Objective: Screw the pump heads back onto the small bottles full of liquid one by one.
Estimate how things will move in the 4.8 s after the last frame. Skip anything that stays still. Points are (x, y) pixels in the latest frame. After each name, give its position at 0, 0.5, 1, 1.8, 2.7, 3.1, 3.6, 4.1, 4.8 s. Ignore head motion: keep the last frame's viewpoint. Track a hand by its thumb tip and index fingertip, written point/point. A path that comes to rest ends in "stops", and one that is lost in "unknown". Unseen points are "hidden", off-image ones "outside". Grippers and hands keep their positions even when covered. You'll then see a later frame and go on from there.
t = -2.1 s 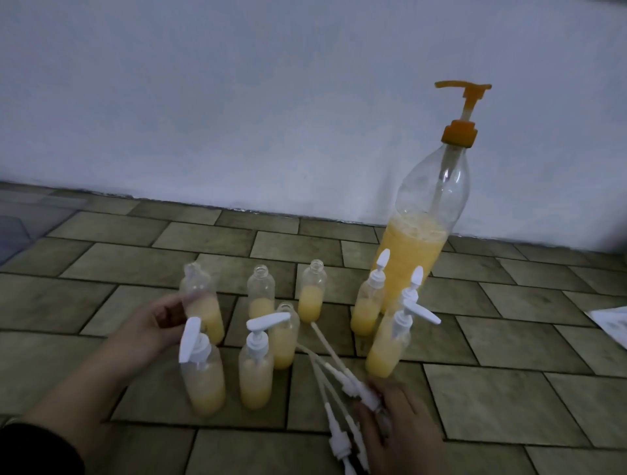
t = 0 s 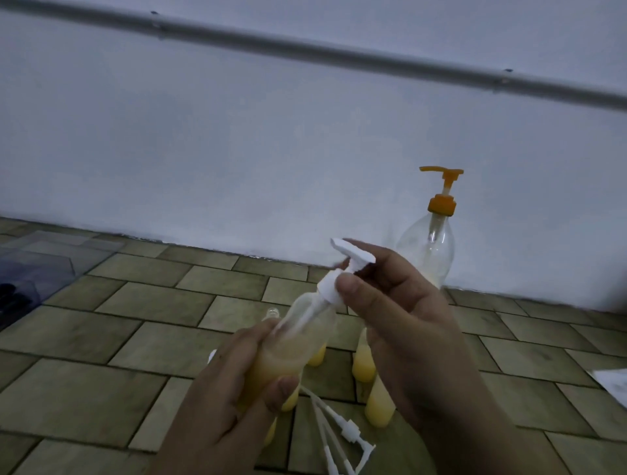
small clear bottle of yellow liquid: hidden hidden (311, 356) (359, 355) (356, 372) stops
small clear bottle of yellow liquid: (271, 316) (271, 316) (271, 316) (271, 316) (272, 332) (219, 314) (219, 332) (242, 354) (232, 357)
white pump head with tube: hidden (356, 293) (350, 297) (366, 315) (364, 342) stops
white pump head with tube: (350, 431) (350, 431) (350, 431) (350, 431) (350, 431) (351, 429) (398, 385) (424, 349) (422, 335)

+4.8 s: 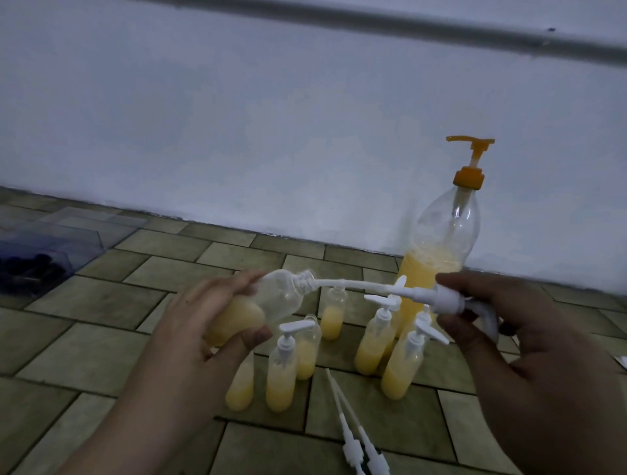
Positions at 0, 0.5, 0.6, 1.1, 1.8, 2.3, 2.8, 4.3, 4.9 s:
small clear bottle of yellow liquid: (258, 307) (301, 301) (299, 300) (330, 293) (345, 299) (342, 301) (334, 314) (372, 379) (372, 380)
white pump head with tube: (448, 301) (351, 244) (341, 241) (350, 248) (367, 260) (355, 252) (354, 262) (386, 347) (385, 349)
left hand: (289, 336)/(277, 273) (320, 336)/(295, 265) (319, 335)/(297, 267) (336, 344)/(331, 282) (345, 348)/(342, 279) (350, 351)/(348, 289) (354, 340)/(348, 296) (256, 330)/(265, 299) (301, 353)/(311, 340)
right hand: (447, 316)/(430, 278) (309, 251)/(346, 251) (324, 242)/(340, 232) (348, 251)/(352, 201) (369, 268)/(360, 258) (369, 265)/(346, 242) (362, 266)/(347, 246) (380, 372)/(379, 326) (419, 430)/(404, 393)

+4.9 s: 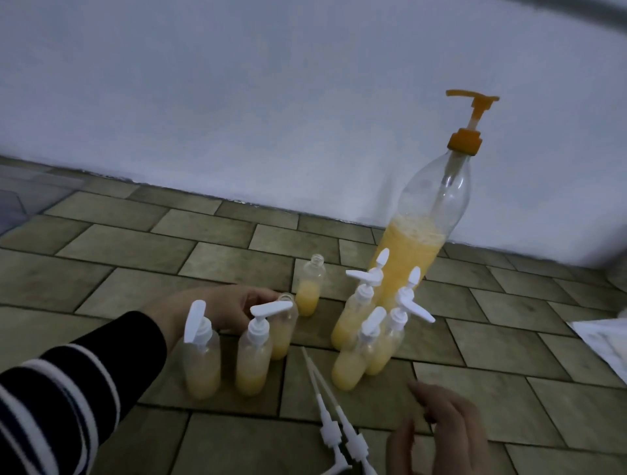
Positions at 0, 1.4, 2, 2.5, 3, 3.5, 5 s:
small clear bottle of yellow liquid: (281, 328) (196, 219) (235, 214) hidden hidden hidden (241, 267)
white pump head with tube: (331, 433) (455, 315) (466, 212) (345, 144) (355, 157) (357, 173) (232, 221)
left hand: (275, 335)/(287, 319) (225, 244)/(207, 206) (260, 249)/(247, 199) (306, 235)/(298, 186) (336, 253)/(339, 225) (337, 259)/(345, 256) (240, 278)/(245, 247)
right hand: (407, 417)/(391, 378) (412, 334)/(418, 309) (422, 238)/(438, 208) (356, 146)/(342, 107) (365, 147)/(346, 141) (368, 172)/(339, 155) (366, 437)/(363, 397)

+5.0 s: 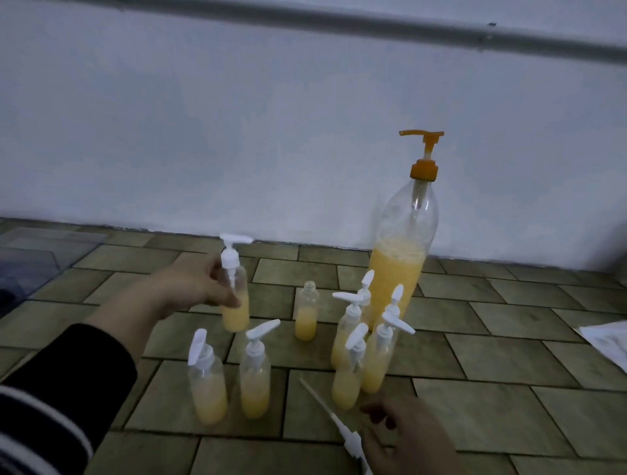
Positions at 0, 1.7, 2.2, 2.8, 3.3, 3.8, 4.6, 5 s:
small clear bottle of yellow liquid: (234, 297) hidden hidden (234, 333) stops
small clear bottle of yellow liquid: (307, 312) (306, 314) (305, 309) (272, 248) (270, 260) (293, 273) stops
white pump head with tube: (229, 259) hidden hidden (238, 301) stops
white pump head with tube: (354, 444) hidden hidden hidden (417, 211) (314, 204) (316, 210) (317, 220)
left hand: (238, 308)/(242, 280) (308, 313)/(309, 276) (314, 308)/(317, 286) (285, 240)/(286, 221) (294, 262)/(293, 226) (318, 238)/(326, 229) (316, 244)/(332, 236) (321, 246)/(331, 236)

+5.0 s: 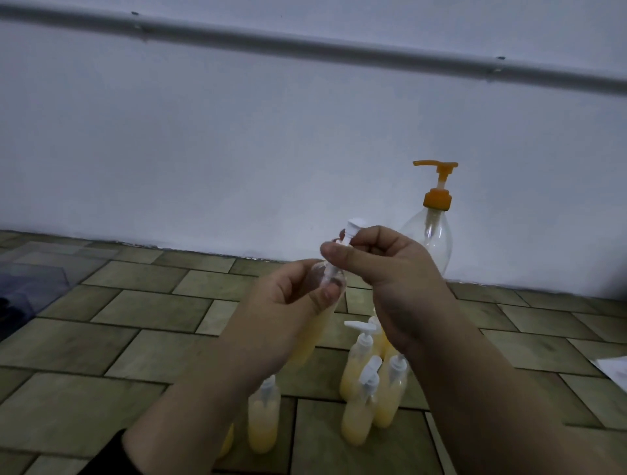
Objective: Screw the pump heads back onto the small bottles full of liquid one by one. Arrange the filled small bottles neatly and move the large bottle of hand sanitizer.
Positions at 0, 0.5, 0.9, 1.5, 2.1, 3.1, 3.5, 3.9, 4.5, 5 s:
small clear bottle of yellow liquid: (249, 369) (249, 369) (249, 369) (249, 369) (251, 360) (256, 309) stops
small clear bottle of yellow liquid: (315, 313) (321, 268) (312, 291) (297, 278) (302, 283) (288, 309) stops
small clear bottle of yellow liquid: (226, 441) (226, 441) (226, 441) (226, 441) (226, 441) (226, 441) (226, 441) (218, 413) (216, 309) (221, 304)
small clear bottle of yellow liquid: (263, 418) (263, 418) (263, 418) (263, 418) (263, 418) (263, 418) (263, 418) (264, 417) (315, 323) (321, 309)
white pump head with tube: (249, 329) (249, 329) (249, 329) (249, 329) (252, 329) (257, 282) stops
white pump head with tube: (337, 257) (338, 235) (331, 229) (309, 228) (309, 251) (291, 285) stops
left hand: (341, 283)/(349, 270) (344, 256)/(341, 241) (328, 247)/(333, 252) (265, 239)/(269, 221) (260, 369)/(269, 346) (254, 316)/(246, 291) (180, 471)/(207, 384) outside/(233, 402) (228, 312)/(219, 300) (229, 313)/(221, 301)
right hand: (326, 251)/(341, 249) (326, 221)/(335, 223) (306, 212)/(309, 217) (287, 279)/(301, 250) (292, 281)/(302, 268) (309, 290)/(305, 265) (277, 411)/(295, 327) (246, 434)/(267, 379) (302, 328)/(320, 315) (310, 317)/(330, 301)

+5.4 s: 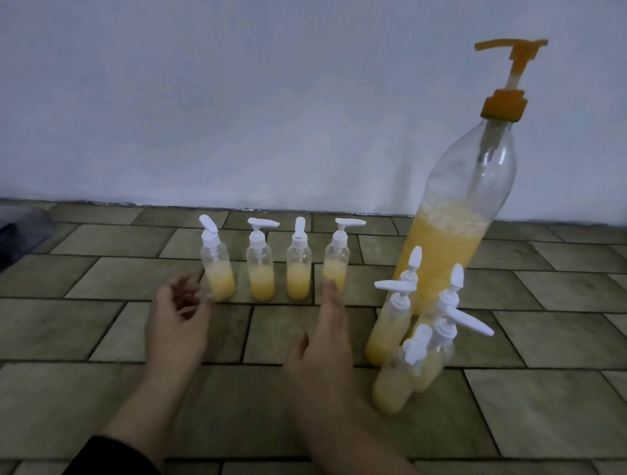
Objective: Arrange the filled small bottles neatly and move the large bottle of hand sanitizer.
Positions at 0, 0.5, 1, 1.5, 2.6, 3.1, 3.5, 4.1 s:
small clear bottle of yellow liquid: (389, 334) (389, 334) (389, 331) (217, 312) (221, 298) stops
small clear bottle of yellow liquid: (397, 381) (397, 381) (397, 378) (293, 304) (259, 299) stops
small clear bottle of yellow liquid: (407, 294) (407, 294) (407, 294) (407, 294) (407, 294) (403, 310) (320, 300) (302, 296)
small clear bottle of yellow liquid: (434, 358) (434, 358) (434, 358) (434, 358) (434, 358) (430, 359) (381, 343) (342, 299)
white pump head with tube: (400, 302) (400, 302) (398, 303) (212, 273) (213, 264) stops
white pump head with tube: (413, 350) (413, 350) (406, 347) (300, 273) (253, 266) stops
left hand: (210, 292)/(190, 272) (376, 347)/(373, 307) (393, 347)/(395, 321) (231, 317)/(218, 302) (268, 337)/(267, 322) (412, 313)/(401, 284) (330, 296)/(314, 271) (312, 296)/(284, 269)
right hand: (306, 327)/(322, 267) (394, 425)/(446, 388) (364, 391)/(402, 357) (276, 315)/(293, 287) (350, 378)/(367, 367) (400, 360)/(433, 345) (361, 352)/(380, 332) (339, 322)/(358, 286)

